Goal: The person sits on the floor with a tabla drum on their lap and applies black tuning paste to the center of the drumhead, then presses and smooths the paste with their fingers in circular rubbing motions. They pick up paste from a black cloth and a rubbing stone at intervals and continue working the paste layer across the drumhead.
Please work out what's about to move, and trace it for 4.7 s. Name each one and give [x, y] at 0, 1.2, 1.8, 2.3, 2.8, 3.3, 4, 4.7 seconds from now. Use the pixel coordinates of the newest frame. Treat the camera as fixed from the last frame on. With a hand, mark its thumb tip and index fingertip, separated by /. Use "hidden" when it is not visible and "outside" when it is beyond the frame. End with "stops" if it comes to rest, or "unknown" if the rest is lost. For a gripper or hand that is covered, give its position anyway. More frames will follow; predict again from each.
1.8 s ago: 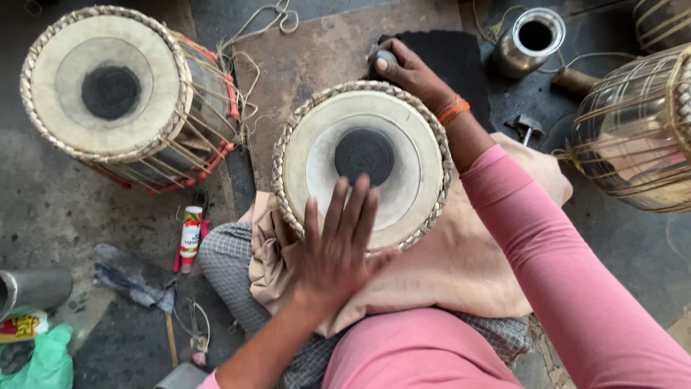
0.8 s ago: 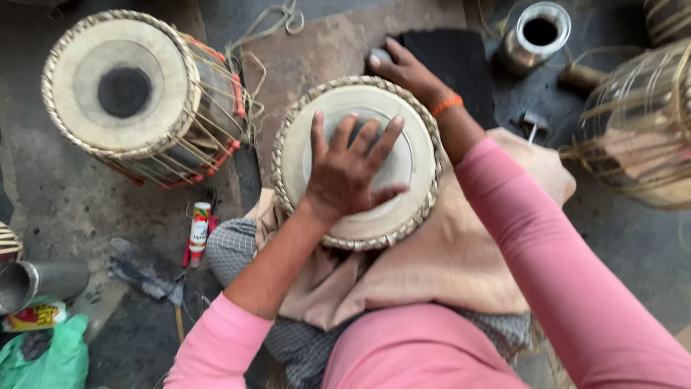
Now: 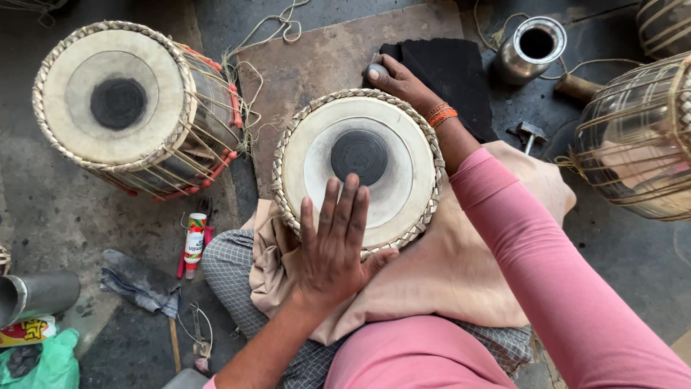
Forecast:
tabla drum with cream head and braided rim: [358, 173] [351, 140] [347, 141] [348, 141] [348, 142] [351, 142] [351, 158] [360, 175]
smooth dark rubbing stone: [377, 73] hidden hidden hidden hidden hidden [413, 56] [316, 156]
left hand: [392, 247]/[358, 188] [378, 172]/[366, 124] [369, 170]/[356, 120] [376, 169]/[355, 124] [377, 174]/[357, 127] [377, 170]/[355, 127] [388, 236]/[357, 169] [317, 125]/[310, 120]

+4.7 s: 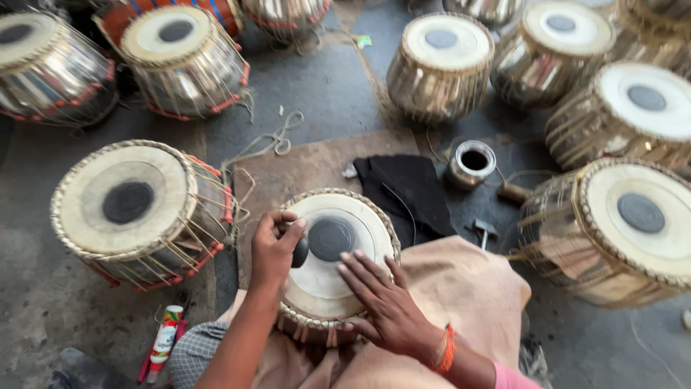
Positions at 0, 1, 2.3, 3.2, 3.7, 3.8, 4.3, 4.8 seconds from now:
tabla drum with cream head and braided rim: [333, 263] [317, 255] [323, 258] [320, 248] [322, 249] [321, 245] [322, 242] [315, 248]
thin curved metal strip: [405, 207] [405, 207] [383, 212] [390, 224] stops
left hand: [298, 221]/[293, 218] [348, 221]/[345, 226] [336, 218]/[327, 231] [330, 203]/[323, 214] [328, 208]/[321, 218] [330, 202]/[321, 213] [342, 224]/[330, 229] [325, 212]/[315, 217]
right hand: [344, 324]/[344, 264] [376, 249]/[382, 217] [394, 210]/[395, 202] [409, 204]/[413, 183] [415, 182]/[422, 165] [435, 162]/[441, 152] [446, 172]/[471, 164] [418, 188]/[419, 182]

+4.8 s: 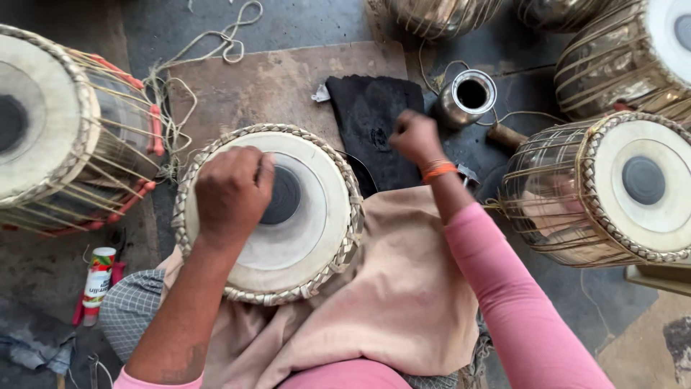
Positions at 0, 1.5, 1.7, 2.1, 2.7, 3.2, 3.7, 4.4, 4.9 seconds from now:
left hand: [282, 168]/[268, 174] [277, 185]/[263, 194] [271, 171]/[259, 185] [284, 175]/[274, 186] [286, 175]/[276, 188] [279, 171]/[265, 183] [277, 143]/[268, 156] [298, 144]/[288, 157] [309, 183]/[294, 192]
right hand: [401, 130]/[403, 122] [379, 145]/[367, 117] [383, 150]/[370, 117] [381, 151]/[368, 119] [381, 166]/[361, 141] [488, 210]/[493, 208] [469, 316]/[478, 306] [464, 296]/[471, 282] [454, 291]/[460, 288]

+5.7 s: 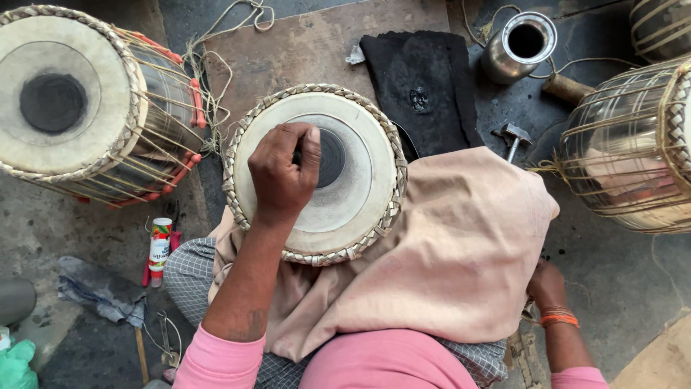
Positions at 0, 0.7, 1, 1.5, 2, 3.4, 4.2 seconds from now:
smooth dark rubbing stone: [297, 151] [280, 148] [279, 148] hidden hidden hidden hidden
left hand: [314, 130]/[311, 132] [294, 124]/[295, 129] [292, 124]/[293, 130] [333, 109]/[321, 126] [322, 102]/[312, 116] [337, 115]/[328, 126] [337, 119]/[328, 137]
right hand: [515, 259]/[519, 256] [513, 261]/[507, 251] [517, 257]/[526, 255] [514, 259]/[524, 253] [520, 274]/[516, 263] [429, 121]/[416, 102] [430, 116]/[412, 101]

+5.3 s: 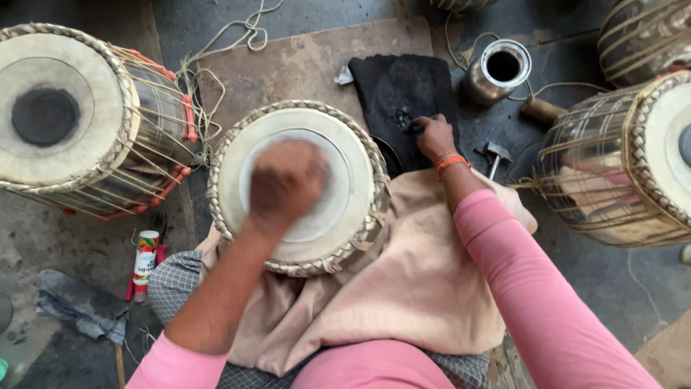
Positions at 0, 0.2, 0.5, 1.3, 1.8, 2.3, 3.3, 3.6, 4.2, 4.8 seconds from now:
smooth dark rubbing stone: hidden hidden hidden [195, 97] [235, 130] [241, 136] [232, 150] stops
left hand: [320, 154]/[306, 168] [313, 138]/[303, 156] [328, 145]/[314, 154] [168, 72]/[186, 76] [241, 120]/[245, 107] [248, 126]/[247, 121] [371, 252]/[339, 173] [379, 259]/[365, 188] [281, 146]/[259, 105] [280, 148]/[262, 108]
right hand: [419, 131]/[405, 116] [423, 125]/[407, 104] [419, 132]/[405, 120] [429, 121]/[416, 107] [427, 117]/[419, 109] [412, 131]/[404, 109] [430, 123]/[424, 111] [413, 134]/[415, 114] [325, 171]/[320, 134] [343, 190]/[335, 157]

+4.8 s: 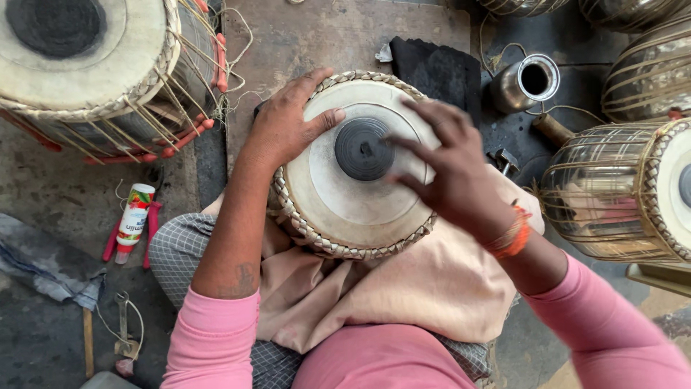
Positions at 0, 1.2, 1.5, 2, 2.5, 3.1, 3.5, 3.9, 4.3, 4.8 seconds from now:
tabla drum with cream head and braided rim: [354, 165] [351, 170] [357, 166] [360, 165] [361, 164] [368, 159] [371, 158] [372, 156] [375, 159] [366, 157]
left hand: [345, 118]/[327, 69] [334, 119]/[315, 73] [338, 119]/[323, 70] [342, 116]/[326, 72] [342, 116]/[324, 73] [344, 108]/[317, 50] [346, 115]/[317, 69] [344, 114]/[317, 70] [334, 123]/[305, 80] [341, 109]/[320, 63]
right hand: [404, 173]/[403, 138] [456, 126]/[447, 109] [450, 134]/[445, 111] [367, 200]/[360, 151] [367, 204]/[361, 155] [394, 174]/[395, 130] [372, 208]/[368, 159] [366, 208]/[363, 158] [376, 196]/[378, 152] [376, 219]/[367, 172]

